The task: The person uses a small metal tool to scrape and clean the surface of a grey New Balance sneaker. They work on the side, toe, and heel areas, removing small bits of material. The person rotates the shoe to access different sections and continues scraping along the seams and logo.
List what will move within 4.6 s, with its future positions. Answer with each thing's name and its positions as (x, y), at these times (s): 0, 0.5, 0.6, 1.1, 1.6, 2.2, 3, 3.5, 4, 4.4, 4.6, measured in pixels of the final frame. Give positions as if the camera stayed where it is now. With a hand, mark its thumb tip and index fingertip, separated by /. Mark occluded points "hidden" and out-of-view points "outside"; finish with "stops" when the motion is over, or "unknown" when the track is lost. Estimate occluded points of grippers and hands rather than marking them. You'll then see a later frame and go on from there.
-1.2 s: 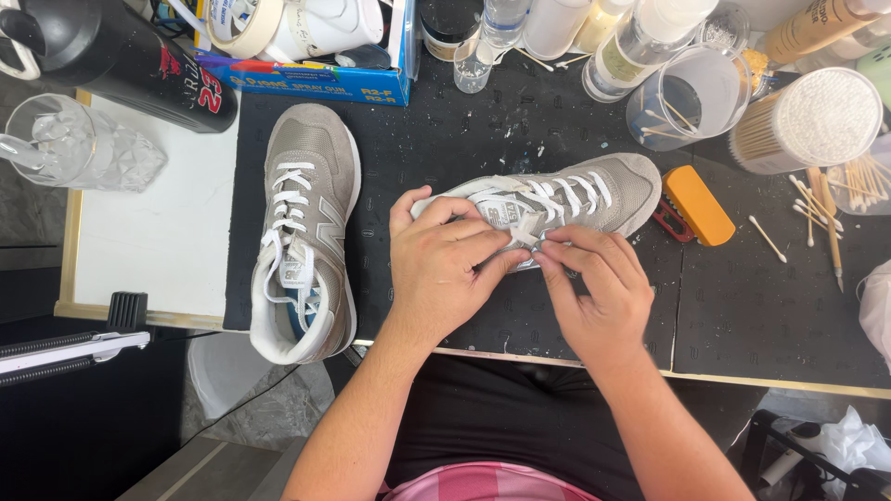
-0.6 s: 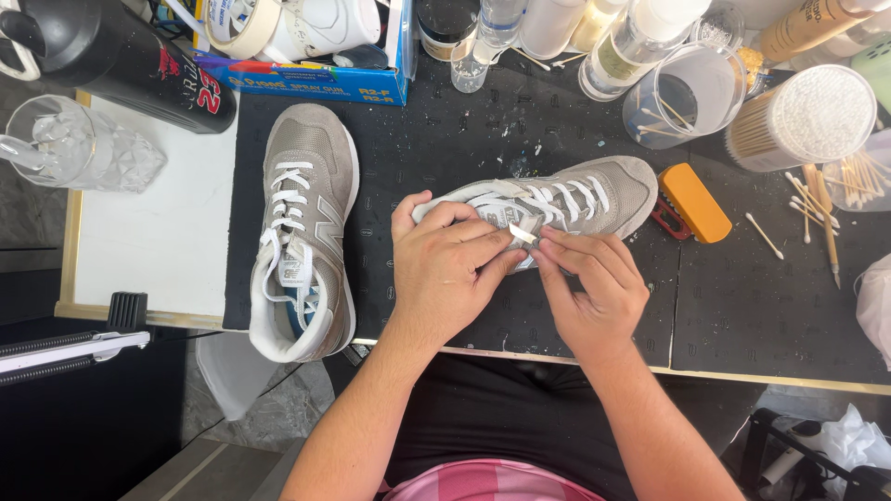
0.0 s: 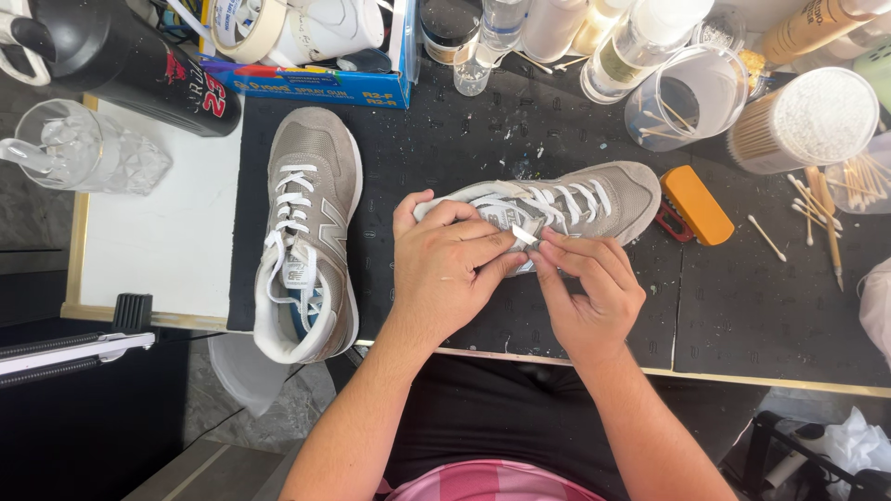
grey New Balance sneaker: (543, 216) (541, 215) (542, 217) (542, 219) (542, 220) (543, 220) (540, 218) (541, 221) (544, 239) (540, 245) (553, 234)
slim metal craft knife: (535, 241) (546, 231) (547, 229) (568, 262) (570, 262) (566, 271) (571, 264) (596, 238) (677, 297) (668, 287) (668, 286)
left hand: (525, 258)/(513, 244) (515, 253)/(510, 237) (513, 250)/(512, 237) (511, 249)/(510, 241) (514, 252)/(504, 241) (514, 253)/(500, 245) (517, 259)/(499, 249) (519, 246)/(507, 226) (514, 254)/(500, 255) (470, 239)/(479, 203) (472, 224)/(492, 197)
right hand: (534, 251)/(547, 247) (550, 240)/(558, 226) (551, 237)/(557, 225) (536, 245)/(549, 241) (538, 243)/(552, 241) (534, 251)/(547, 244) (535, 250)/(550, 240) (594, 244)/(601, 230) (697, 273)/(714, 251) (665, 269)/(684, 259) (669, 269)/(685, 257)

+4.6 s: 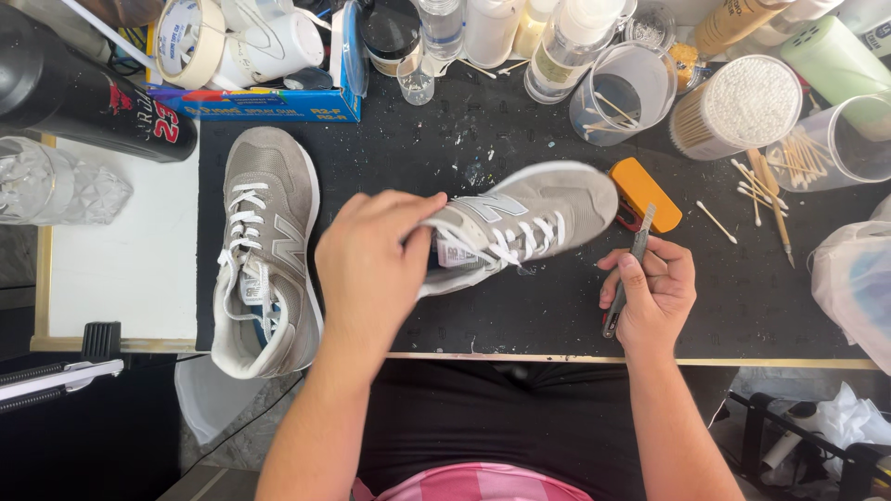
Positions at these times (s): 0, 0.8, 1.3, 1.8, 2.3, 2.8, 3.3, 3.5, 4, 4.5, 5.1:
grey New Balance sneaker: (501, 230) (499, 245) (501, 255) (506, 241) (504, 231) stops
slim metal craft knife: (628, 273) (619, 270) (591, 287) (556, 223) (541, 224) (545, 232) (541, 229) (545, 240) (540, 227) (546, 235) (545, 242)
left hand: (424, 225)/(440, 199) (453, 312)/(465, 282) (458, 286)/(463, 271) (476, 243)/(468, 225) (481, 239)/(468, 225) stops
right hand: (627, 256)/(642, 244) (621, 256)/(628, 244) (576, 295)/(575, 269) (525, 237)/(520, 222) (507, 238)/(508, 219) (509, 247)/(513, 228) (508, 241)/(509, 222) (510, 255)/(514, 236) (510, 240)/(513, 223) (510, 250)/(511, 230) (513, 251)/(515, 234)

